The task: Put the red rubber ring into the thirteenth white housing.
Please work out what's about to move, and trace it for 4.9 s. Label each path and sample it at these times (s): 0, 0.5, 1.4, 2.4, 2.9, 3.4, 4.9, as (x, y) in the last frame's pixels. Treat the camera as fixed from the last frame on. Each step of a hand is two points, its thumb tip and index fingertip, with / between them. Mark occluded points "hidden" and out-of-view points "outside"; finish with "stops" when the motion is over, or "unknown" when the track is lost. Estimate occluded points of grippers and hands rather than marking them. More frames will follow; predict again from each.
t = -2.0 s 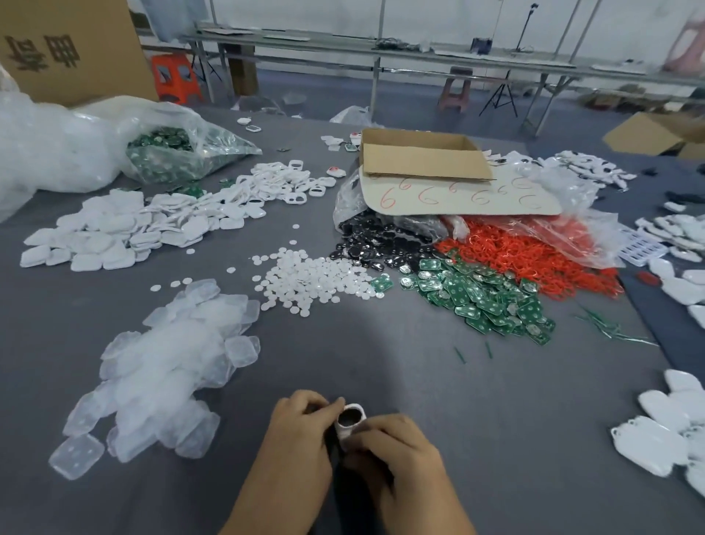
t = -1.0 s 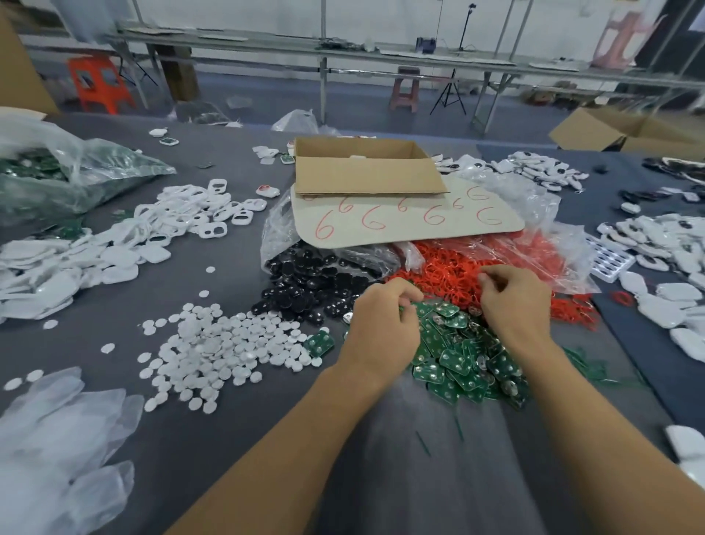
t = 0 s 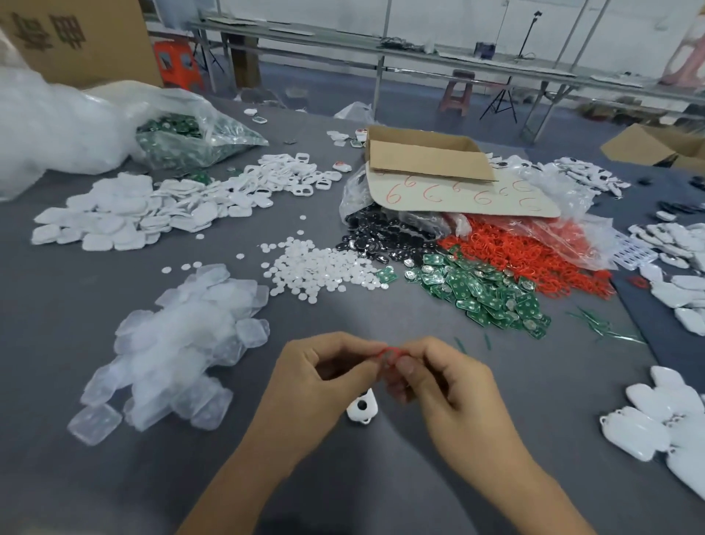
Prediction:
red rubber ring: (391, 354) (372, 420) (354, 389) stops
left hand: (376, 364)/(390, 349) (367, 437)/(373, 425) (366, 422)/(344, 377) (370, 418)/(358, 392) (365, 422)/(355, 383) (365, 422)/(354, 384) (365, 421)/(350, 380)
right hand: (403, 357)/(388, 370) (374, 438)/(366, 423) (362, 400)/(350, 391) (365, 401)/(363, 395) (357, 384)/(358, 384) (354, 384)/(352, 383) (355, 396)/(359, 386)

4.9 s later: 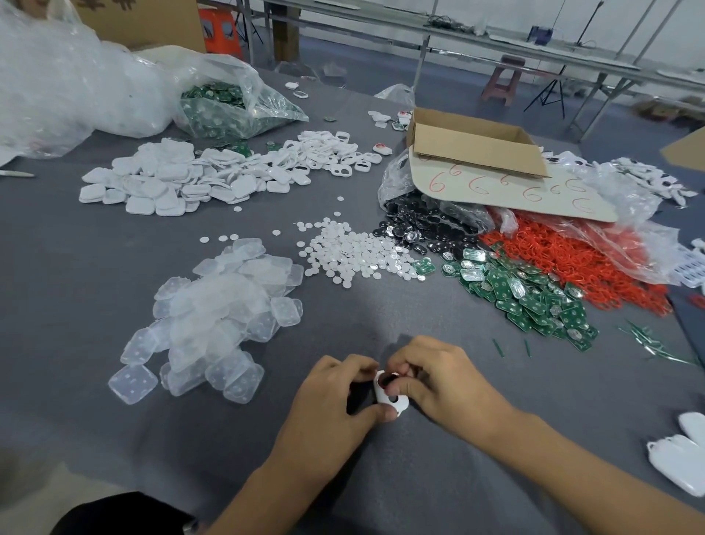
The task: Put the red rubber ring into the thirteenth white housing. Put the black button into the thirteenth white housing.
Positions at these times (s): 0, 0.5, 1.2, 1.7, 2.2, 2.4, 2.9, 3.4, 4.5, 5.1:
white housing: (390, 395) (392, 398) (388, 387) (378, 364) (387, 378) (386, 378) (390, 365) (394, 353) (379, 386) (381, 391)
black button: hidden hidden hidden hidden hidden hidden hidden (439, 228) (400, 368) hidden
left hand: (396, 414)/(383, 370) (396, 415)/(393, 376) (392, 407)/(386, 353) (373, 372)/(381, 350) (383, 387)/(389, 356) (390, 364)/(389, 341) (408, 226)/(413, 218) (433, 240)/(440, 221) (399, 422)/(381, 379) (403, 410)/(389, 375)
right hand: (387, 387)/(391, 378) (388, 393)/(389, 379) (402, 370)/(390, 356) (381, 392)/(376, 354) (393, 397)/(383, 366) (401, 345)/(401, 319) (427, 236)/(415, 233) (437, 246)/(446, 228) (405, 379)/(390, 361) (382, 391)/(386, 379)

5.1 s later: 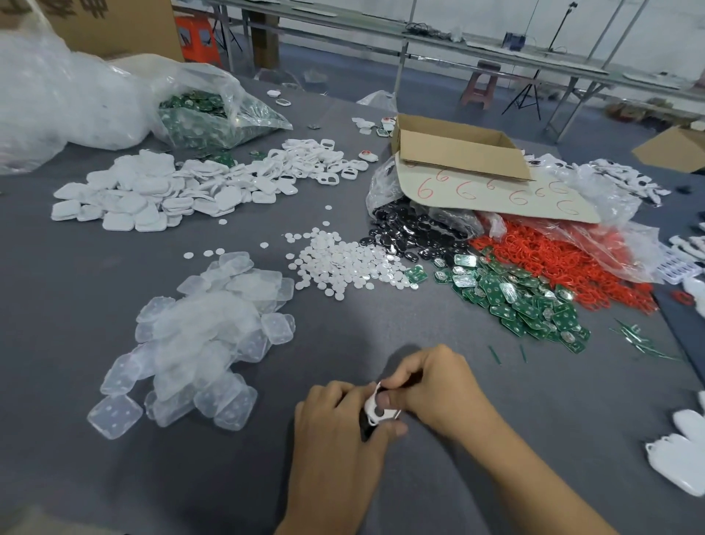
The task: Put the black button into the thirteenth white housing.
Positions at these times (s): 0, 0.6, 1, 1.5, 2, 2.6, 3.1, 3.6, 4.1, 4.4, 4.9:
white housing: (380, 407) (385, 404) (383, 406) (388, 394) stops
black button: hidden hidden (390, 398) (387, 382) (388, 380) (392, 389) (386, 386) stops
small white round button: hidden hidden hidden hidden hidden (443, 402) hidden hidden hidden hidden (385, 404)
left hand: (404, 427)/(388, 391) (405, 429)/(395, 390) (403, 430)/(386, 403) (438, 421)/(373, 380) (413, 425)/(382, 386) (409, 420)/(381, 380) (404, 416)/(381, 380) (399, 415)/(384, 384) (403, 414)/(386, 378) (401, 412)/(386, 379) (409, 417)/(387, 372)
right hand: (381, 407)/(385, 395) (386, 402)/(388, 385) (390, 397)/(383, 395) (391, 304)/(386, 298) (394, 313)/(389, 313) (444, 407)/(439, 400) (393, 399)/(403, 376) (387, 404)/(402, 385) (394, 398)/(385, 387) (388, 401)/(386, 388) (392, 373)/(387, 356)

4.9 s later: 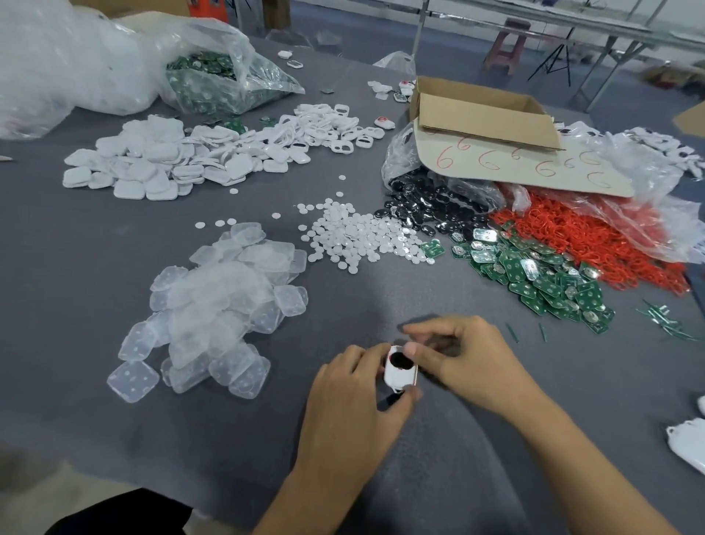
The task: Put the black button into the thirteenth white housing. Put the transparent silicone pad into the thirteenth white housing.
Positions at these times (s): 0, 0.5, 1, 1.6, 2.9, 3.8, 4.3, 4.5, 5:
transparent silicone pad: hidden (301, 295) (380, 326) (448, 363) (402, 367) (405, 375) (402, 378) (401, 377) hidden
left hand: (423, 392)/(400, 347) (313, 351)/(305, 340) (374, 335)/(356, 312) (433, 344)/(410, 284) (410, 399)/(400, 338) (409, 398)/(410, 359) (411, 403)/(410, 366) (413, 400)/(412, 362) (523, 311)/(518, 291)
right hand: (405, 348)/(401, 331) (290, 304)/(296, 292) (385, 325)/(379, 313) (435, 383)/(428, 349) (403, 362)/(408, 350) (411, 371)/(400, 357) (415, 378)/(406, 362) (414, 377)/(410, 369) (515, 294)/(521, 286)

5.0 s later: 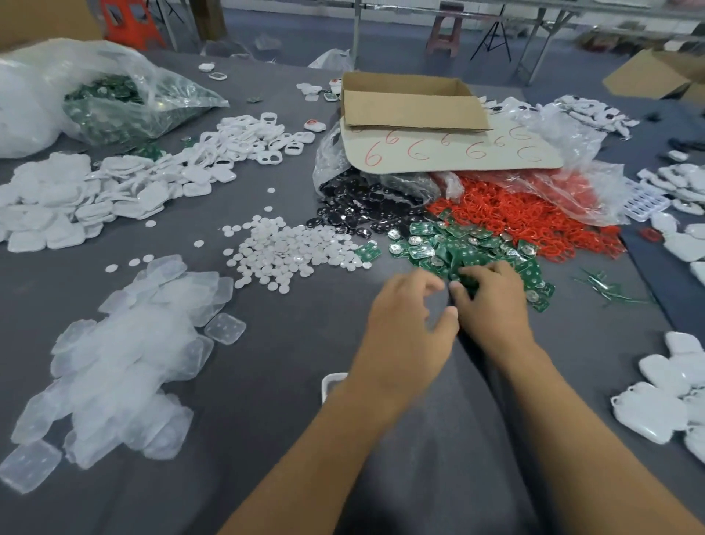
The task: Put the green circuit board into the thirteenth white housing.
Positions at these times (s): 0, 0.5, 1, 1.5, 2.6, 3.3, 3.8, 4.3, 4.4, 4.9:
white housing: (333, 388) (333, 388) (333, 388) (333, 388) (333, 388) (338, 396) (336, 396) (335, 396) (336, 394) (342, 403)
green circuit board: (467, 281) (437, 301) (345, 366) (311, 381) (339, 373) (336, 396) stops
left hand: (450, 310)/(443, 289) (423, 304)/(433, 285) (329, 387)/(333, 355) (301, 406)/(296, 379) (331, 354)/(324, 324) (351, 430)/(323, 348) (348, 428)/(326, 359) (346, 430)/(331, 363) (348, 427)/(331, 361) (227, 295)/(228, 276)
right hand: (455, 286)/(461, 275) (441, 312)/(436, 284) (348, 385)/(341, 334) (326, 402)/(312, 356) (350, 368)/(349, 361) (348, 395)/(337, 379) (341, 407)/(336, 395) (340, 405)/(330, 394) (343, 407)/(332, 391) (258, 303)/(245, 280)

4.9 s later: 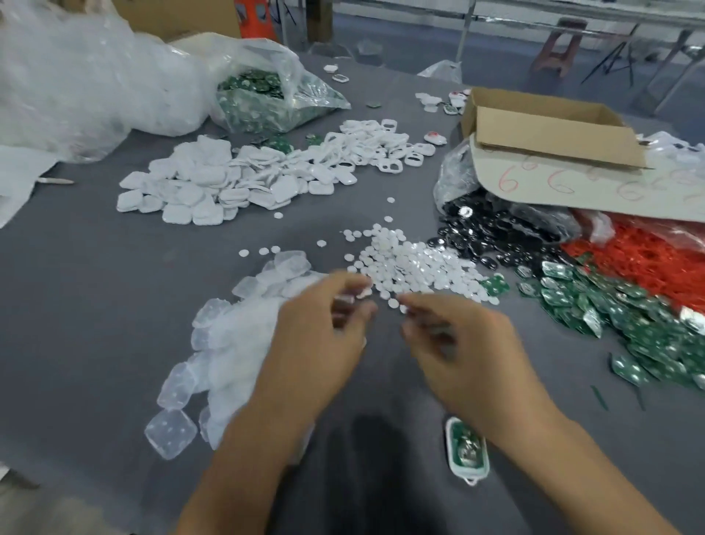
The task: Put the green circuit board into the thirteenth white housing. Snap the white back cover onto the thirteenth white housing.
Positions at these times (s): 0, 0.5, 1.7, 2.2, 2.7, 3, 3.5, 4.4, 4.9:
white housing: (467, 450) (467, 450) (467, 450) (467, 450) (470, 447) (456, 450) (454, 454) (496, 478) (498, 483)
white back cover: hidden (292, 177) (562, 505) (575, 527) (547, 487) (487, 458) (469, 455) (500, 476) (504, 485)
left hand: (368, 309)/(376, 291) (280, 180)/(278, 172) outside/(540, 500) outside (505, 475)/(464, 410) (472, 479)/(442, 389) (485, 479)/(449, 393) (486, 481)/(494, 458) (492, 466)/(500, 461)
right hand: (404, 327)/(394, 299) (290, 173)/(293, 176) (570, 525)/(592, 481) outside/(572, 498) (548, 510)/(539, 468) (493, 470)/(475, 441) (468, 479)/(459, 458) (496, 484)/(501, 462) (501, 480)/(510, 469)

